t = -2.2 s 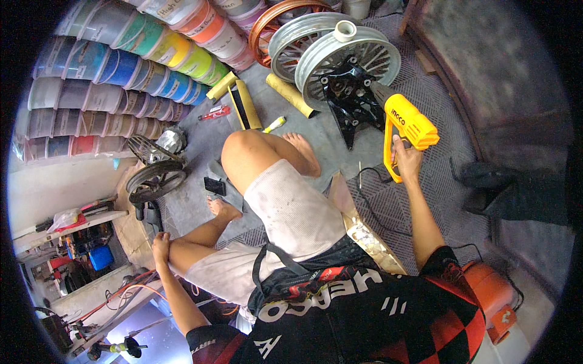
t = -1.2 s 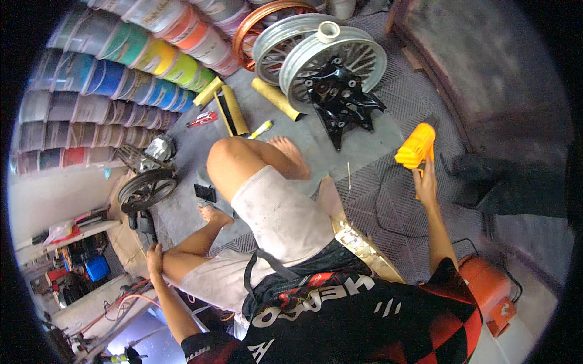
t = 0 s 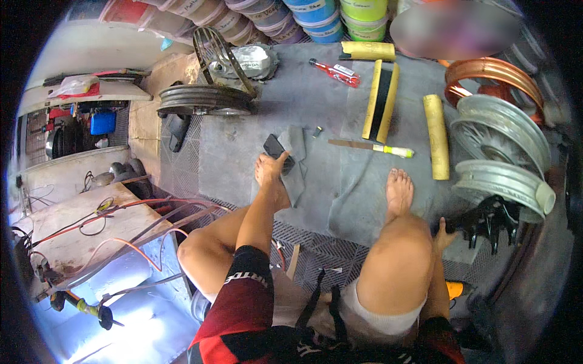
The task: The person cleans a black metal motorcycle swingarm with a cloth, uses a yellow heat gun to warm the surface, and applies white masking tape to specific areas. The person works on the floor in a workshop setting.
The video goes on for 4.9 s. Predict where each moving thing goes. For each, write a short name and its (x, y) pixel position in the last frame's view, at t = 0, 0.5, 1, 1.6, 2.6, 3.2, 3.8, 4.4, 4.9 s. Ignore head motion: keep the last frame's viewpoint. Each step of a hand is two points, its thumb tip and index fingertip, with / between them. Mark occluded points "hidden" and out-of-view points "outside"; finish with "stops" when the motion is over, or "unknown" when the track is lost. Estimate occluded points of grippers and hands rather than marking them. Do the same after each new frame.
black smartphone: (275, 148) (268, 145) (300, 179) (338, 114) hidden hidden hidden (341, 110) (341, 110)
grey cloth: (293, 164) (293, 164) (293, 164) (293, 164) (203, 257) (218, 239) outside (320, 314) (321, 267)
left hand: (285, 157)/(263, 156) (283, 154)/(262, 157) (316, 190)/(294, 180) (351, 130)/(328, 117) (150, 117)/(163, 92) (67, 130)/(70, 112) outside/(136, 359) (215, 240)/(223, 247) (208, 220)/(214, 220)
right hand: (443, 217)/(454, 221) (445, 218)/(455, 222) (421, 194)/(427, 191) (414, 226)/(416, 224) (282, 190)/(334, 125) (486, 80)/(486, 60) unknown

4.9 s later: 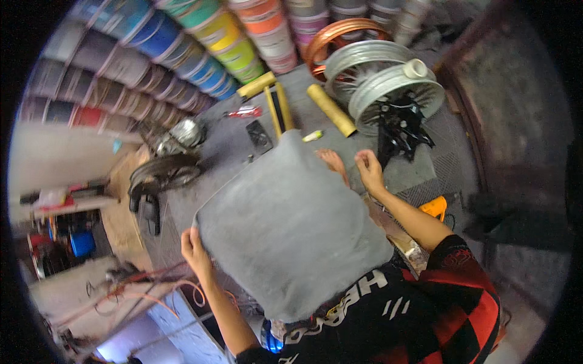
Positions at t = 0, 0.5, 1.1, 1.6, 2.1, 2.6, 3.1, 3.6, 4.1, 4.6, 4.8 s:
black metal swingarm: (401, 127) (403, 134) (437, 152) (402, 150) (284, 240) (280, 249) (280, 245) stops
roll of white masking tape: (415, 69) (415, 69) (415, 69) (415, 69) (415, 69) (415, 69) (421, 71) (397, 146) (358, 297) (351, 304) (343, 296)
left hand: (195, 229)/(200, 232) (188, 233)/(191, 234) (183, 228)/(190, 233) (196, 213)/(202, 211) (200, 212)/(207, 213) (199, 213)/(206, 213) (168, 244)/(170, 240) (263, 313)/(243, 304) (330, 330)/(328, 321) (321, 318)/(310, 314) (289, 316)/(286, 309)
right hand: (355, 158)/(358, 155) (373, 163)/(389, 161) (415, 198)/(431, 188) (418, 218)/(433, 186) (364, 244)/(356, 219) (358, 257)/(352, 225) (423, 79)/(429, 68) (402, 172)/(408, 156) (353, 324)/(362, 303) (353, 335)/(367, 304) (347, 328)/(360, 300)

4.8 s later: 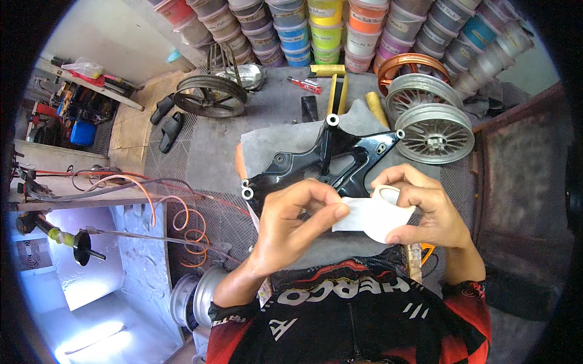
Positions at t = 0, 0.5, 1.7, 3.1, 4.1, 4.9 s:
roll of white masking tape: (390, 207) (379, 182) (359, 225) (330, 256) (303, 264) (304, 259)
long strip of white masking tape: (353, 215) (336, 201) (247, 219) (247, 219) (247, 219) hidden
piece of white masking tape: hidden hidden hidden hidden (255, 244) (324, 215)
left hand: (340, 209)/(336, 205) (300, 196)/(293, 192) (346, 254)/(324, 209) (309, 261)/(306, 254) (253, 241)/(248, 231) (315, 234)/(325, 205)
right hand: (385, 242)/(402, 215) (366, 213)/(386, 189) (357, 233)/(355, 226) (322, 272)/(324, 263) (312, 278)/(309, 270) (335, 221)/(343, 213)

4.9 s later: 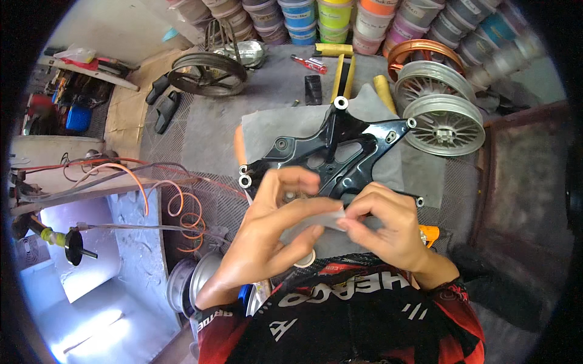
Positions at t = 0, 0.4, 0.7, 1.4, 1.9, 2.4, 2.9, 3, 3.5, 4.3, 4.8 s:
piece of white masking tape: (330, 218) (349, 217) (343, 218) (376, 224) (400, 227) (401, 151) (389, 146) (387, 141) (396, 145) (388, 143) (387, 145)
piece of white masking tape: hidden hidden hidden hidden (321, 173) (347, 197) (331, 200) (331, 200) (326, 209) (326, 211) (325, 218)
left hand: (319, 239)/(333, 208) (327, 213)/(326, 194) (321, 212)/(321, 204) (341, 219)/(341, 210) (314, 171)/(311, 154) (336, 211)/(340, 200) (324, 217)/(330, 205) (323, 216)/(329, 206) (319, 228)/(324, 212) (329, 224)/(324, 222) (323, 233)/(326, 221)
right hand: (342, 225)/(351, 216) (353, 221)/(360, 213) (355, 223)/(370, 185) (361, 235)/(363, 225) (405, 226)/(415, 219) (408, 150)/(411, 141) (394, 141)/(396, 135) (392, 142)/(395, 136) (405, 139)/(406, 136) (392, 141)/(406, 119) (388, 172)/(389, 139)

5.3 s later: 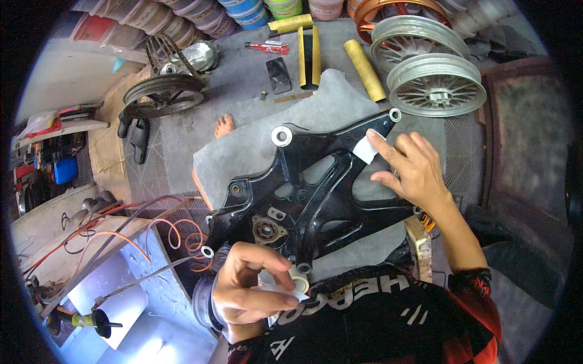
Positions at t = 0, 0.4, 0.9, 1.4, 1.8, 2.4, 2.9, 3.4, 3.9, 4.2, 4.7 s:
piece of white masking tape: (295, 295) (296, 296) (292, 299) (287, 301) (301, 280) (323, 247) (322, 265) (332, 276) (331, 270) (324, 270) (318, 252)
left hand: (292, 312)/(292, 303) (294, 314)/(292, 304) (292, 315)/(289, 306) (286, 313)/(286, 305) (284, 299)/(285, 286) (314, 255)/(319, 229) (313, 262)/(306, 246) (319, 268)/(317, 264) (322, 261)/(321, 257) (323, 259)/(320, 254) (327, 261)/(327, 244)
right hand: (373, 182)/(371, 134) (367, 197)/(360, 150) (380, 181)/(370, 137) (378, 179)/(372, 132) (377, 188)/(364, 150) (341, 247)/(344, 236) (342, 261)/(345, 247) (338, 267)/(340, 257) (346, 263)/(343, 266) (348, 263)/(343, 266) (351, 273)/(349, 279)

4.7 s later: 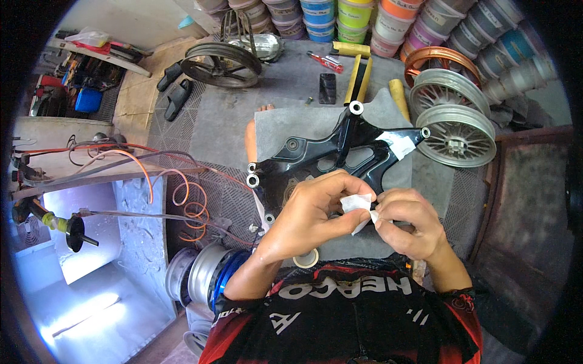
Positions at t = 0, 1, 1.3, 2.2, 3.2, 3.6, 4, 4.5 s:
small piece of white masking tape: (369, 219) (430, 140) (425, 138) (443, 136) (431, 140) (430, 137) (430, 134) (428, 127)
piece of white masking tape: (356, 203) (347, 201) (348, 201) (348, 181) (327, 195) (321, 197) (324, 170) (353, 161)
left hand: (362, 213)/(366, 197) (341, 201)/(346, 188) (342, 200)/(349, 187) (342, 177)/(353, 162) (323, 194)/(334, 181) (318, 199)/(325, 181) (318, 180)/(327, 154) (347, 174)/(359, 142)
right hand: (377, 231)/(380, 227) (437, 138)/(437, 136) (428, 134)/(428, 134) (446, 128)/(445, 122) (433, 133)/(439, 118) (366, 145)/(367, 106) (383, 145)/(381, 123) (368, 162)/(371, 154)

